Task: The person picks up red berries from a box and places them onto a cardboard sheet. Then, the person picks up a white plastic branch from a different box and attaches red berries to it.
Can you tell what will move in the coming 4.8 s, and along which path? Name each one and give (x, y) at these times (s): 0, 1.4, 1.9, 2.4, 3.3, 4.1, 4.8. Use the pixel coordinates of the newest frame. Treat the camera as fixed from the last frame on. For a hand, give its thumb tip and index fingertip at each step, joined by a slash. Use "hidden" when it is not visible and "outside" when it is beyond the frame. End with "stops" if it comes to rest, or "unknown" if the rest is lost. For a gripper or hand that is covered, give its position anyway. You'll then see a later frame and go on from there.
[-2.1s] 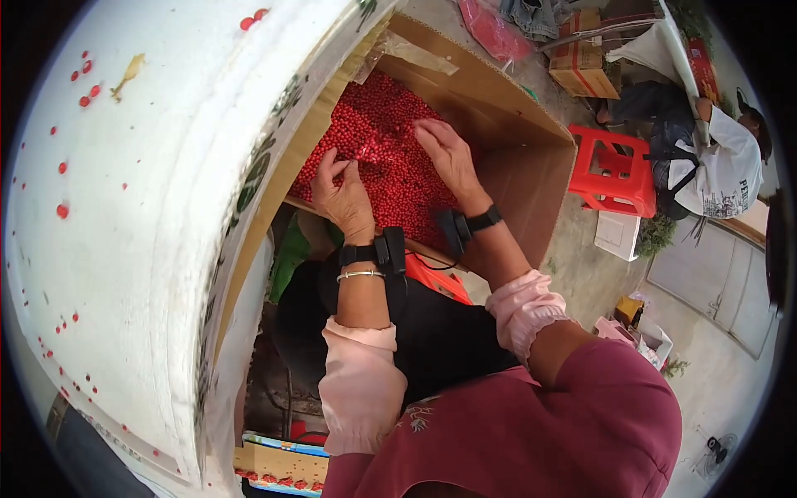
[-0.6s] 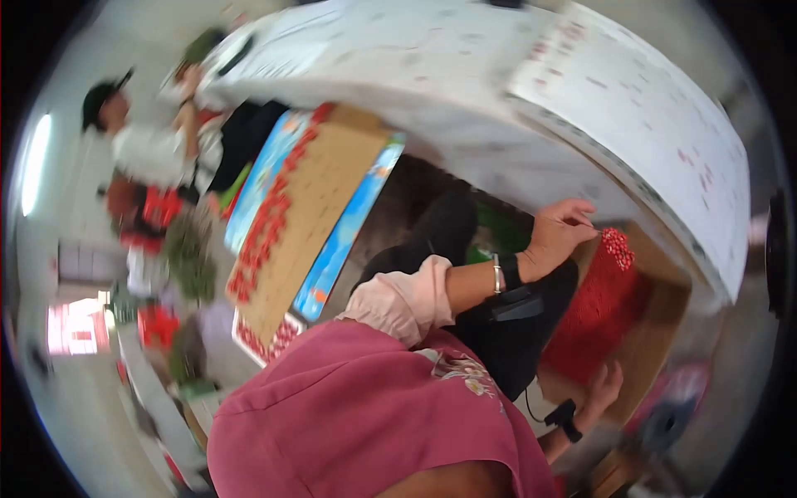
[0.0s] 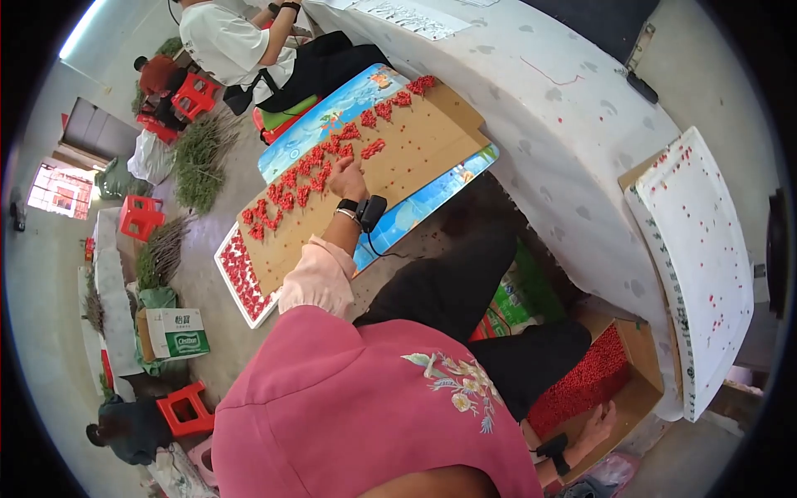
small white branch sprig for berries: hidden hidden hidden (440, 5) (618, 387) hidden hidden
left hand: (358, 158)/(354, 154) (390, 72)/(391, 76) (416, 32)/(413, 31) (438, 23)/(441, 26) (608, 384)/(607, 386) (589, 372)/(590, 373) (590, 367)/(590, 367)
right hand: (602, 407)/(613, 402) (615, 377)/(625, 367) (611, 416)/(621, 407) (604, 416)/(612, 413) (590, 405)/(588, 405) (631, 385)/(628, 379) (594, 412)/(591, 407)

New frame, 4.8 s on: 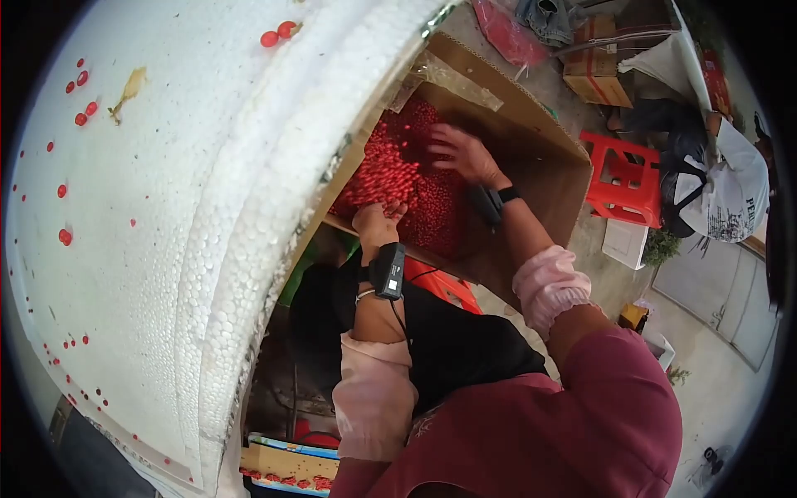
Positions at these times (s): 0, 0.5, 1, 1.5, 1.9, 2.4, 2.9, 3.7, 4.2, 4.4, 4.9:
small white branch sprig for berries: hidden (377, 166) (376, 169) (380, 169) (384, 168) (394, 166) (395, 170) (384, 171) (390, 168) (393, 166) (394, 160)
handful of loose red berries: (386, 172) (419, 171) (408, 170) (395, 169) (411, 162) (430, 155) (420, 141) (425, 172) (431, 147) (436, 141) (440, 146)
left hand: (379, 196)/(379, 194) (379, 190)/(374, 187) (381, 192)/(376, 188) (388, 191)/(384, 188) (389, 187)/(383, 184) (396, 190)/(388, 184) (397, 191)/(376, 179) (387, 186)/(369, 180) (390, 189)/(372, 181) stops
right hand: (451, 137)/(439, 135) (432, 167)/(421, 156) (444, 188)/(440, 189) (421, 155)/(407, 143) (440, 192)/(429, 194) (447, 125)/(424, 130) (444, 118)/(414, 116) (449, 158)/(427, 157) (460, 121)/(435, 123) (465, 118)/(439, 119) (454, 152)/(455, 151)

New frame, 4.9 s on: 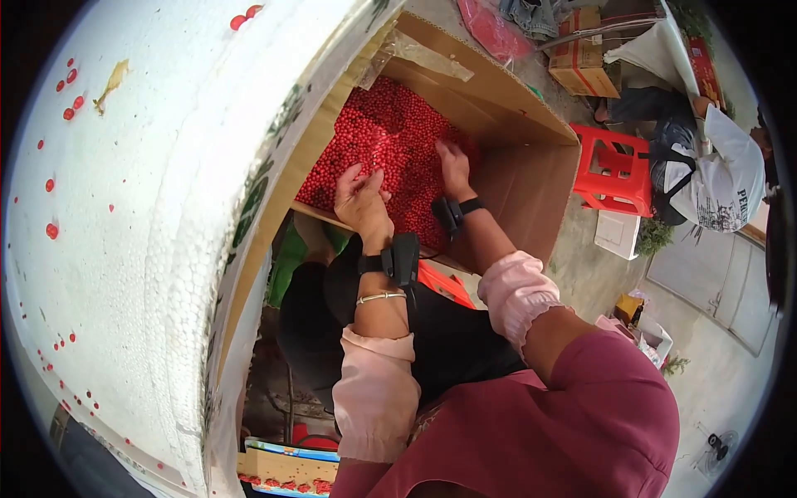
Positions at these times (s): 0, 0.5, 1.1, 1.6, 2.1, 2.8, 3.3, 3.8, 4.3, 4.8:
small white branch sprig for berries: (380, 149) (378, 140) (399, 150) (399, 153) (390, 143) (389, 151) (391, 151) (393, 151) (391, 140) (385, 145)
handful of loose red berries: (426, 133) (430, 139) (448, 115) (421, 126) (435, 125) (449, 124) (430, 110) (408, 121) (412, 156) (414, 175)
left hand: (378, 173)/(361, 166) (386, 168)/(373, 160) (411, 178)/(407, 172) (407, 177)/(403, 174) (397, 172)/(392, 170) (383, 174)/(372, 173) (384, 175)/(376, 175) (382, 174)/(373, 175) (379, 168)/(371, 168) (379, 167)/(370, 168)
right hand: (441, 143)/(442, 142) (452, 124)/(432, 125) (474, 86)/(451, 87) (444, 95)/(414, 98) (448, 120)/(436, 117) (469, 100)/(448, 102) (458, 85)/(433, 85) (438, 95)/(406, 100) (455, 127)/(444, 125) (433, 159)/(416, 159)

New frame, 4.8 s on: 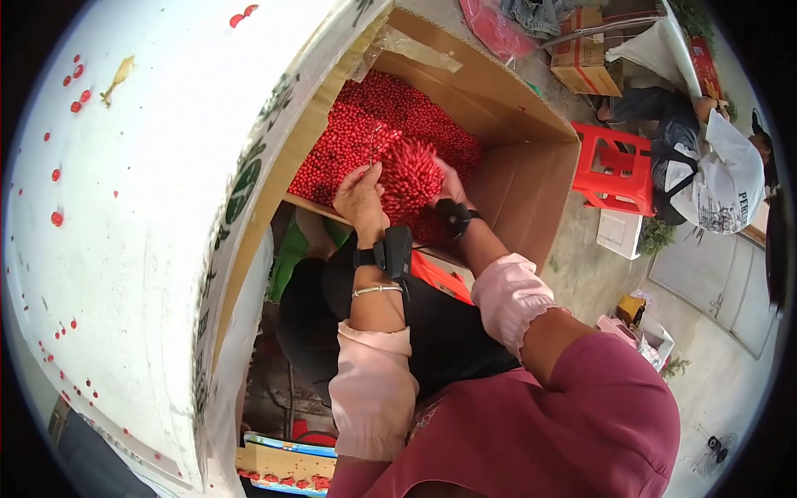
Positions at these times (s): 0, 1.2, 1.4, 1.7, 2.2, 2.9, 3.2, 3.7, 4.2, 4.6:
small white branch sprig for berries: (384, 142) (393, 146) (399, 150) (426, 167) (494, 179) (401, 180) (362, 248) (283, 491) (300, 483) (306, 487)
handful of loose red berries: (413, 172) (427, 118) hidden hidden hidden hidden hidden hidden hidden hidden
left hand: (377, 164)/(369, 165) (387, 172)/(379, 173) (390, 177)/(383, 179) (414, 195)/(406, 194) (462, 207)/(450, 195) (403, 212)/(395, 199) (371, 258)/(356, 254) (299, 486)/(296, 483) (300, 475)/(302, 474) (303, 478)/(306, 478)
right hand: (433, 156)/(415, 156) (438, 126)/(432, 113) (472, 166)/(474, 145) (517, 209)/(518, 188) (536, 217)/(538, 201) (428, 143)/(426, 137) (412, 204)/(413, 197) (423, 168)/(415, 160) (498, 192)/(485, 180) (476, 212)/(466, 199)

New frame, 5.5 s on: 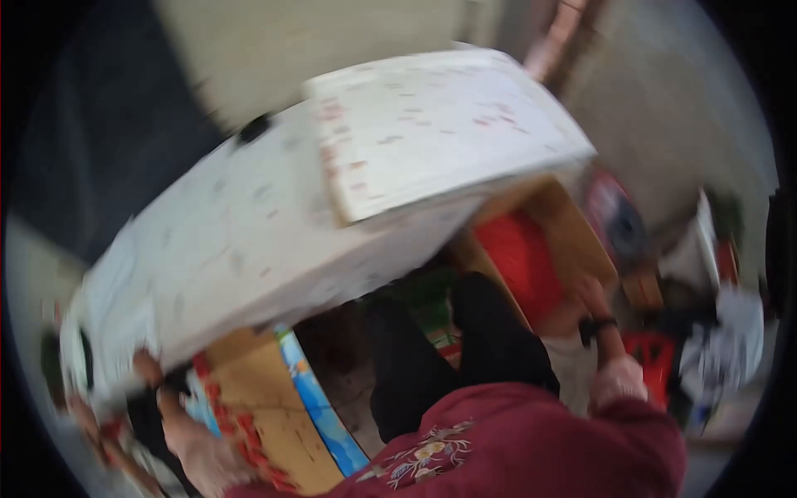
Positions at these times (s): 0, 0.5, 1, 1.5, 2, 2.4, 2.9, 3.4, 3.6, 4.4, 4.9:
small white branch sprig for berries: hidden (423, 268) (527, 241) (514, 240) (509, 244) (508, 248) (513, 247) (519, 246) stops
handful of loose red berries: hidden hidden hidden hidden hidden (529, 244) (532, 270) hidden hidden hidden (552, 235)
left hand: (151, 348)/(139, 345) (428, 284)/(430, 280) (525, 255)/(523, 254) (510, 250)/(507, 249) (507, 253)/(503, 251) (506, 252)/(503, 252) (506, 250)/(503, 249) (509, 247)/(503, 245) (509, 247)/(504, 244) (509, 246)/(506, 245) (517, 250)/(515, 250)
right hand: (576, 282)/(576, 282) (548, 283)/(547, 280) (538, 280)/(538, 285) (547, 256)/(541, 258) (551, 284)/(550, 289) (544, 246)/(540, 241) (545, 270)/(537, 266) (549, 271)/(549, 274) (534, 295)/(530, 297) (542, 285)/(544, 293) (563, 227)/(555, 221)

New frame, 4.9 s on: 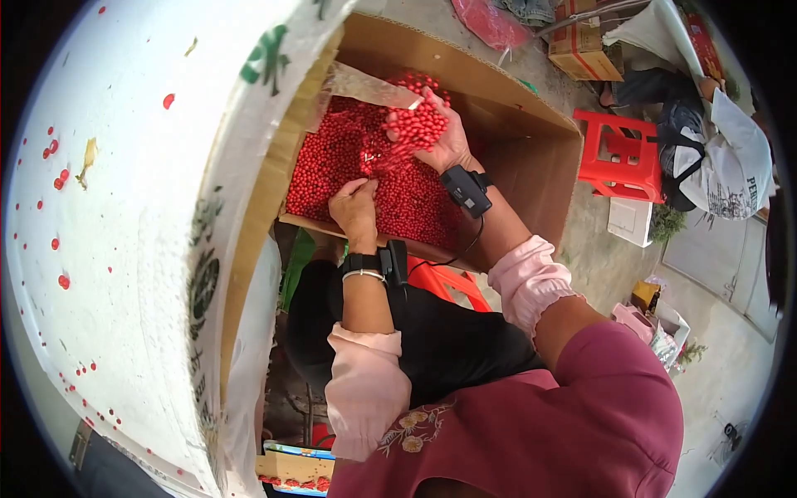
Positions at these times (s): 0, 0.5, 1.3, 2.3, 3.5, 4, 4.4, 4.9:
small white branch sprig for berries: (371, 162) (379, 163) (366, 158) (370, 167) (370, 156) (363, 159) (393, 170) (410, 172)
handful of loose red berries: (417, 124) (395, 124) hidden (391, 129) hidden (419, 126) (439, 141) (460, 150)
left hand: (371, 180)/(368, 179) (377, 186)/(376, 181) (378, 177)/(373, 176) (388, 185)/(386, 187) (369, 176)/(363, 177) (365, 181)/(357, 181) (384, 193)/(376, 191) (397, 201)/(388, 200)
right hand: (434, 93)/(407, 91) (414, 90)/(389, 98) (436, 114)/(434, 108) (413, 96)/(392, 103) (431, 126)/(441, 123) (432, 99)/(414, 100) (458, 97)/(436, 110) (481, 111)/(458, 123)

